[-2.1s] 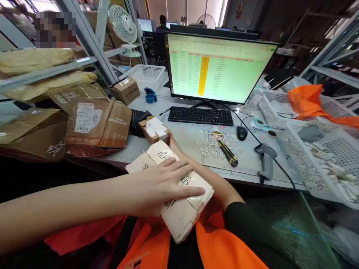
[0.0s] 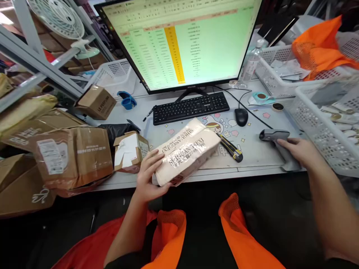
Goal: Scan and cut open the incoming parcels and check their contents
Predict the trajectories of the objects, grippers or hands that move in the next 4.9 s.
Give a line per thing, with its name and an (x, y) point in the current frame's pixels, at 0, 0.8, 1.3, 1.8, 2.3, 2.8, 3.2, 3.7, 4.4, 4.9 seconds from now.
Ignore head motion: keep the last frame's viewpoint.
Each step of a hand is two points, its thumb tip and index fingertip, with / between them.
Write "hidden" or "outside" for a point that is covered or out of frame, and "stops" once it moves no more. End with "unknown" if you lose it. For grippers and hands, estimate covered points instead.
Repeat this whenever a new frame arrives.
cream printed cardboard parcel: (186, 152) (182, 153) (175, 148) (175, 151) (166, 153) (184, 142) (174, 147) stops
black and yellow utility knife: (231, 148) (231, 148) (234, 145) (208, 173) (265, 142) (226, 144) (215, 181) (207, 177) (208, 173) (235, 142)
left hand: (168, 178)/(164, 164) (203, 175)/(201, 160) (192, 174)/(192, 153) (187, 171)/(181, 149) (144, 182)/(150, 173) (152, 149)/(157, 145) (194, 180)/(182, 162) (194, 172)/(181, 162) (193, 173)/(181, 163) (191, 176)/(182, 162)

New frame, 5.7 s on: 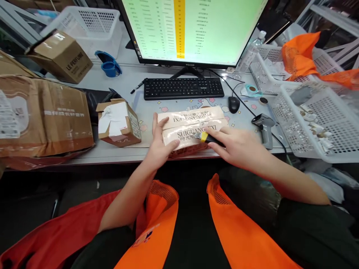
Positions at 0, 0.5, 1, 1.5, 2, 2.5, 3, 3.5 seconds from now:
black and yellow utility knife: (209, 139) (193, 141) (237, 121) (202, 139) (204, 138) (236, 131) (241, 131) (241, 131)
left hand: (179, 141)/(169, 121) (184, 149)/(163, 122) (183, 148)/(163, 121) (185, 149)/(163, 123) (184, 148)/(164, 122) (183, 151)/(163, 123) (198, 124)/(195, 110) unknown
right hand: (212, 141)/(208, 126) (191, 145)/(190, 133) (231, 125)/(236, 122) (207, 144)/(204, 131) (206, 141)/(204, 129) (241, 131)/(242, 123) (228, 120)/(226, 113) (217, 149)/(219, 146)

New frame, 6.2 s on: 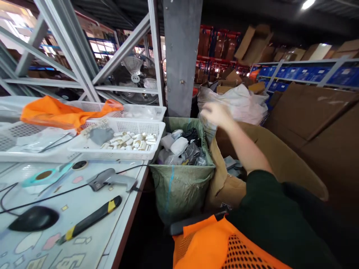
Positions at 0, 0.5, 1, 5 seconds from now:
gray barcode scanner: (109, 179) (104, 185) (113, 201) outside

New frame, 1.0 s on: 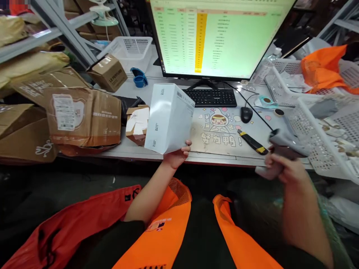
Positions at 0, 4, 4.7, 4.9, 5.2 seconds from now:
small brown box with white label: (138, 124) (188, 119) (167, 126) (167, 132) (182, 129)
gray barcode scanner: (283, 151) (251, 139) (276, 137) stops
black and yellow utility knife: (253, 143) hidden hidden hidden (240, 128)
left hand: (179, 137)/(186, 133) (185, 118)/(181, 110) (156, 136)/(149, 124) (153, 138)/(150, 131) (162, 124)/(169, 122)
right hand: (264, 155)/(264, 153) (244, 148)/(243, 141) (214, 108)/(218, 100) (212, 102)/(217, 100) (233, 127)/(238, 124)

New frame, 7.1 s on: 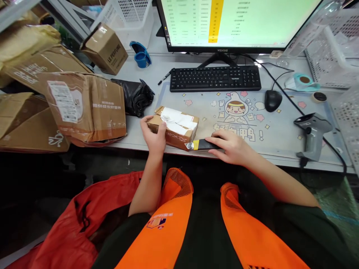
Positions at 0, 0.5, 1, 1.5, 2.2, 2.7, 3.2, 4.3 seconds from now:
small brown box with white label: (174, 128) (180, 128) (209, 139) (210, 140) (207, 136) (210, 138) (218, 142) (217, 135)
black and yellow utility knife: (203, 144) (241, 120) (254, 125) stops
left hand: (160, 125)/(152, 118) (168, 126)/(162, 116) (204, 135)/(198, 118) (206, 137)/(201, 122) (195, 127)/(193, 115) (203, 128)/(208, 129) (218, 154)/(221, 131) (220, 158)/(210, 150)
right hand: (211, 150)/(207, 140) (239, 125)/(240, 119) (202, 124)/(208, 122) (202, 128)/(212, 132) (225, 98)/(226, 121) (201, 133)/(205, 103) (217, 133)/(211, 102) (217, 139)/(213, 141)

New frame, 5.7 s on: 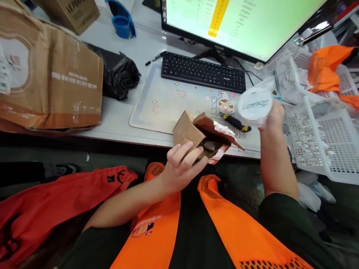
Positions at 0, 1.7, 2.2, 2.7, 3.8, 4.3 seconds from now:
small brown box with white label: (203, 137) (302, 120) hidden hidden hidden hidden
gray barcode scanner: (289, 133) (289, 133) (289, 133) (289, 133) (270, 157) (281, 145)
white round item in clear plastic bag: (256, 105) (232, 113) stops
small bottle with white cap: hidden hidden hidden hidden (210, 125) (203, 117)
left hand: (200, 161)/(207, 162) (216, 118)/(215, 104) unknown
right hand: (267, 90)/(262, 108) (317, 126)/(343, 103) unknown

